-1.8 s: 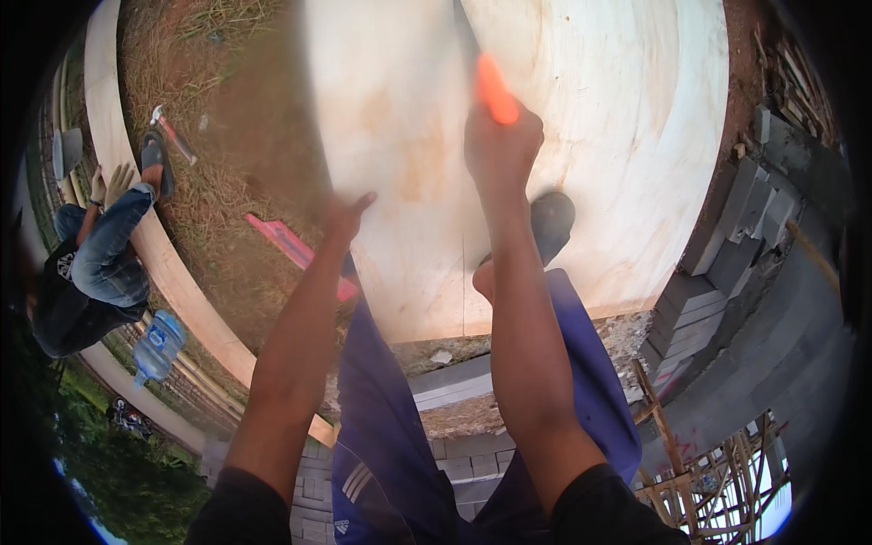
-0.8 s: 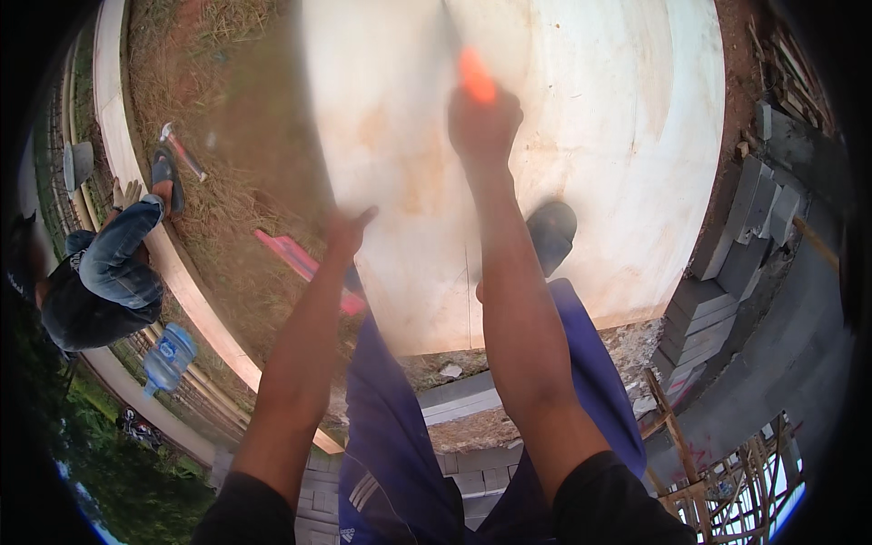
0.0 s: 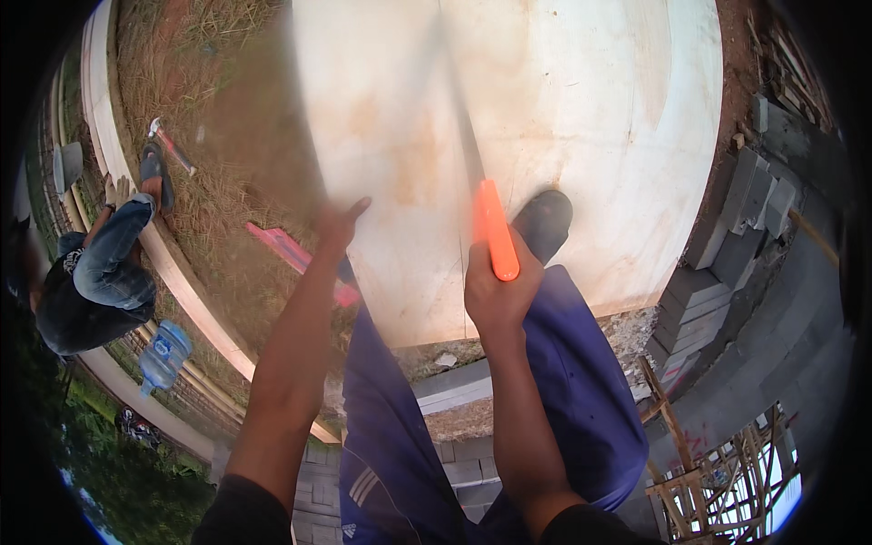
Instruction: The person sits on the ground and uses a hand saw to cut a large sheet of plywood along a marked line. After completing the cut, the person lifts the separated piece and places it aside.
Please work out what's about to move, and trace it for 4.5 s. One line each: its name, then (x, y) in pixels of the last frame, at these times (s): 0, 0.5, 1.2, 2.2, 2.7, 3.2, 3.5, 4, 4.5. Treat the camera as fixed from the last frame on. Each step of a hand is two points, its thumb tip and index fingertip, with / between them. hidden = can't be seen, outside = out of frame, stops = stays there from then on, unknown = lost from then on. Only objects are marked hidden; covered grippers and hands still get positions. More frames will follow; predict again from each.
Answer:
hand saw with orange handle: (486, 181) (484, 172) (480, 33) (463, 64) (467, 113) (472, 150) (476, 46) (479, 53) (476, 60)
right hand: (477, 222)/(482, 192) (477, 216)/(472, 204) (473, 67)/(477, 84) (454, 108)/(457, 122) (462, 165)/(461, 157) (469, 207)/(467, 187) (474, 92)/(483, 113) (478, 85)/(487, 107) (475, 103)/(482, 122)

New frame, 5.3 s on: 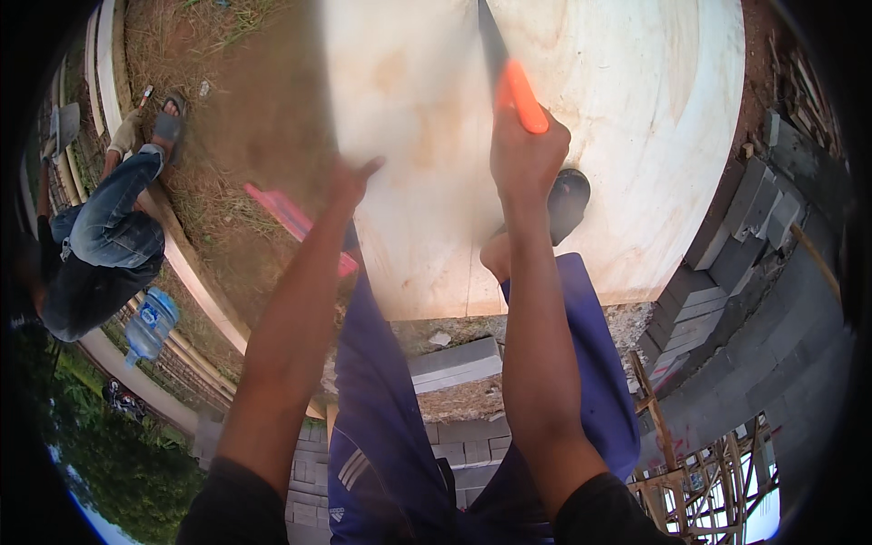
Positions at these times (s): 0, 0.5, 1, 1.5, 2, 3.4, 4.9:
hand saw with orange handle: (511, 68) (511, 39) (511, 25) (510, 29) (506, 21) (514, 36) (491, 142)
right hand: (510, 111)/(511, 134) (511, 80)/(518, 100) (511, 59)/(519, 80) (516, 58)/(521, 76) (509, 55)/(514, 75) (505, 67)/(513, 88) (490, 161)/(499, 170)

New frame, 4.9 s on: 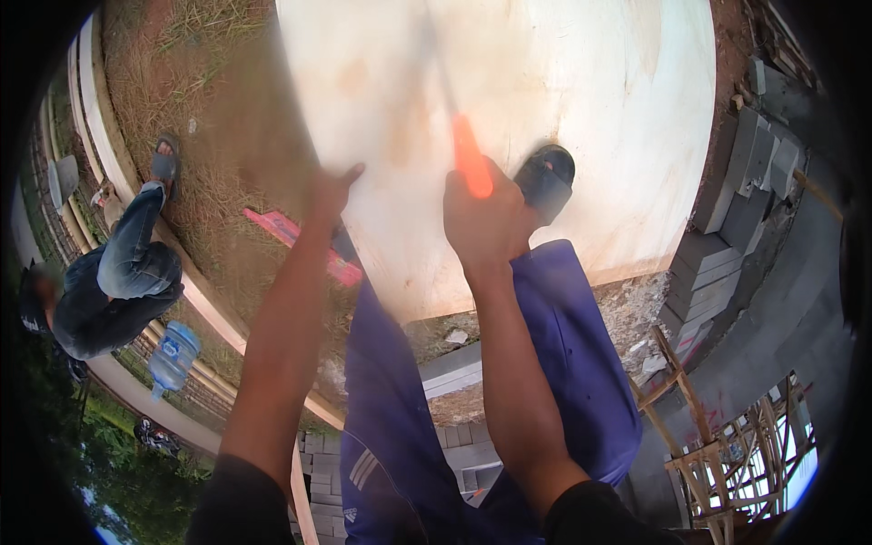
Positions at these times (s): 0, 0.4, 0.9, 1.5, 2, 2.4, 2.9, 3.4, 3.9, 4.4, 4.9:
hand saw with orange handle: (461, 120) (468, 95) (474, 149) (476, 172) (468, 133) (491, 179) (477, 139) (471, 79) (467, 58) (467, 48) (469, 60)
left hand: (365, 165)/(341, 165) (371, 155)/(349, 158) (367, 159)/(340, 162) (361, 165)/(335, 164) (364, 160)/(336, 161) (364, 162)/(337, 163) (364, 156)/(337, 159) (374, 156)/(342, 159) stops
right hand: (462, 139)/(473, 146) (466, 144)/(466, 151) (472, 198)/(474, 177) (472, 224)/(479, 195) (470, 189)/(471, 167) (482, 232)/(480, 214) (475, 191)/(471, 188) (475, 124)/(478, 142) (477, 97)/(476, 111) (476, 97)/(479, 110) (474, 101)/(481, 121)

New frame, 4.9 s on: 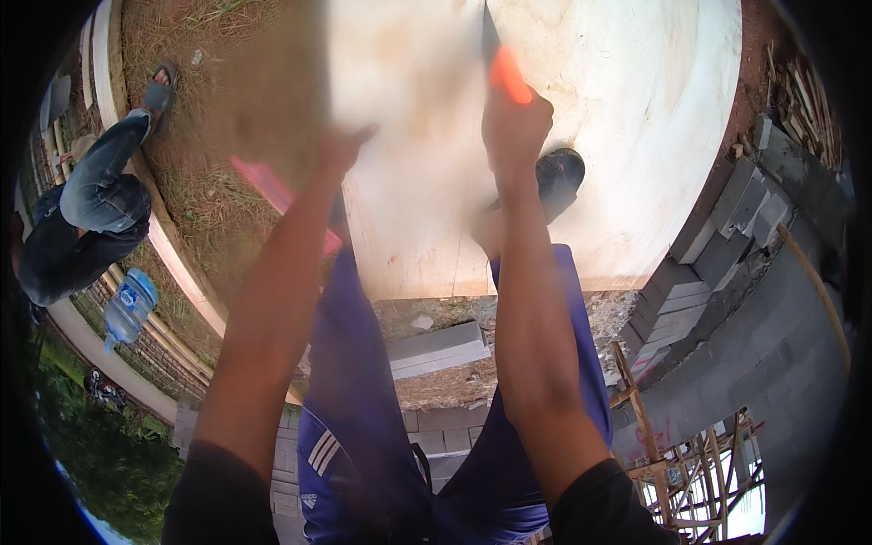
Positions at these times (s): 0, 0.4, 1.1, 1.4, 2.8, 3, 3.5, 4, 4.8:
hand saw with orange handle: (503, 54) (506, 67) (498, 213) (500, 130) (484, 184) (485, 125) (489, 111) (501, 104) (495, 193)
left hand: (379, 136)/(343, 133) (381, 131)/(347, 130) (372, 134)/(340, 135) (377, 137)/(345, 133) (363, 135)/(342, 129) (362, 137)/(342, 129) (373, 133)/(346, 127) (366, 137)/(342, 127) (359, 136)/(335, 126)
right hand: (499, 94)/(502, 115) (502, 110)/(505, 127) (493, 239)/(490, 237) (495, 185)/(492, 187) (482, 195)/(483, 189) (482, 175)/(480, 177) (481, 153)/(481, 165) (488, 157)/(486, 162) (489, 229)/(487, 230)

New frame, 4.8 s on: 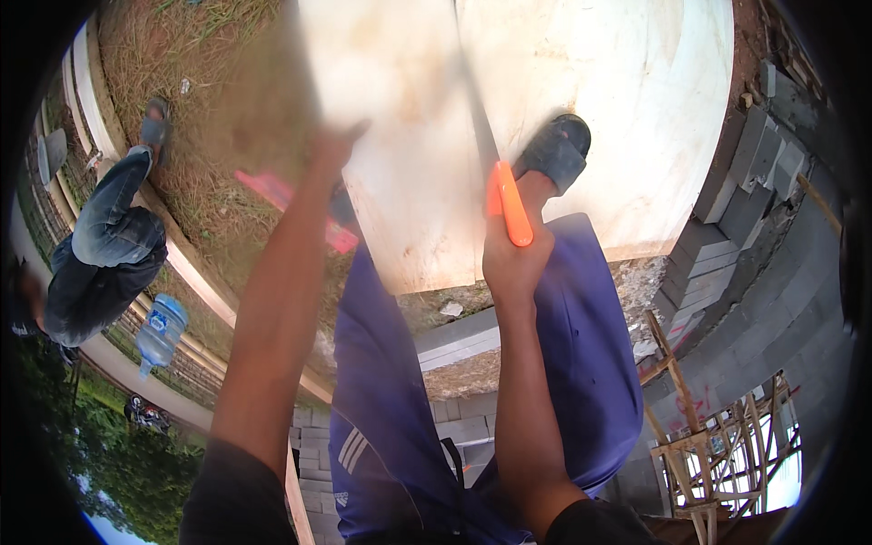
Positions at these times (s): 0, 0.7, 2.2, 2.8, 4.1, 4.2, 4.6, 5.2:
hand saw with orange handle: (499, 165) (499, 200) (497, 202) (495, 126) (498, 143) (500, 205) (495, 143) (497, 260)
left hand: (361, 125)/(336, 118) (363, 127)/(339, 121) (368, 125)/(341, 124) (365, 128)/(339, 124) (368, 200)/(348, 201) (365, 206)/(346, 208) (384, 208)/(366, 209) (383, 212)/(365, 212)
right hand: (496, 203)/(494, 204) (491, 254)/(498, 222) (492, 256)/(490, 236) (493, 175)/(497, 190) (500, 192)/(499, 202) (501, 248)/(497, 240) (497, 184)/(495, 197) (497, 304)/(492, 299)

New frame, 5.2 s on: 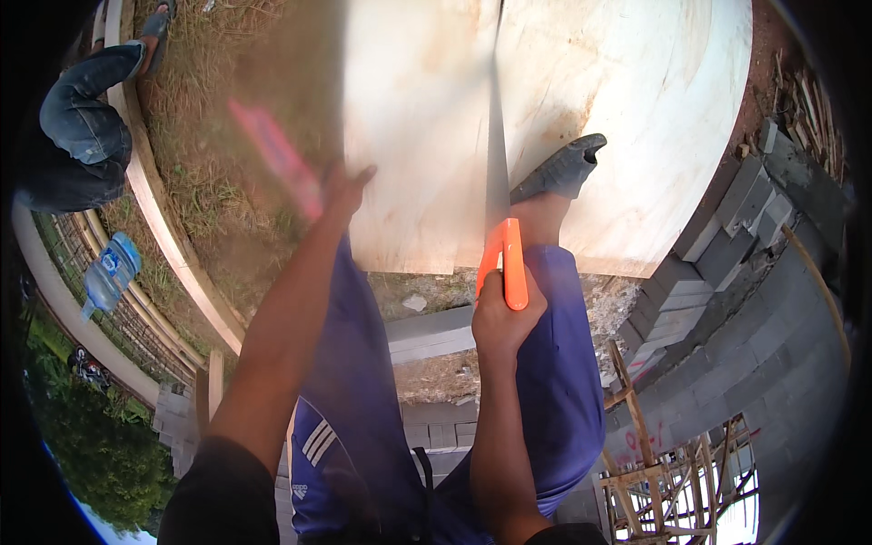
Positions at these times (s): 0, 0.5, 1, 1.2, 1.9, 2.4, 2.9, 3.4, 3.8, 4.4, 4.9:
hand saw with orange handle: (505, 218) (503, 201) (508, 179) (518, 147) (498, 171) (499, 147) (511, 121) (510, 117) (508, 113) (499, 179) (499, 204)
right hand: (496, 269)/(491, 263) (499, 216)/(495, 202) (499, 228)/(494, 234) (506, 191)/(502, 196) (485, 218)/(483, 230) (485, 190)/(484, 192) (500, 160)/(498, 176) (498, 165)/(497, 181) (498, 167)/(495, 176) (481, 229)/(478, 236) (485, 253)/(480, 243)

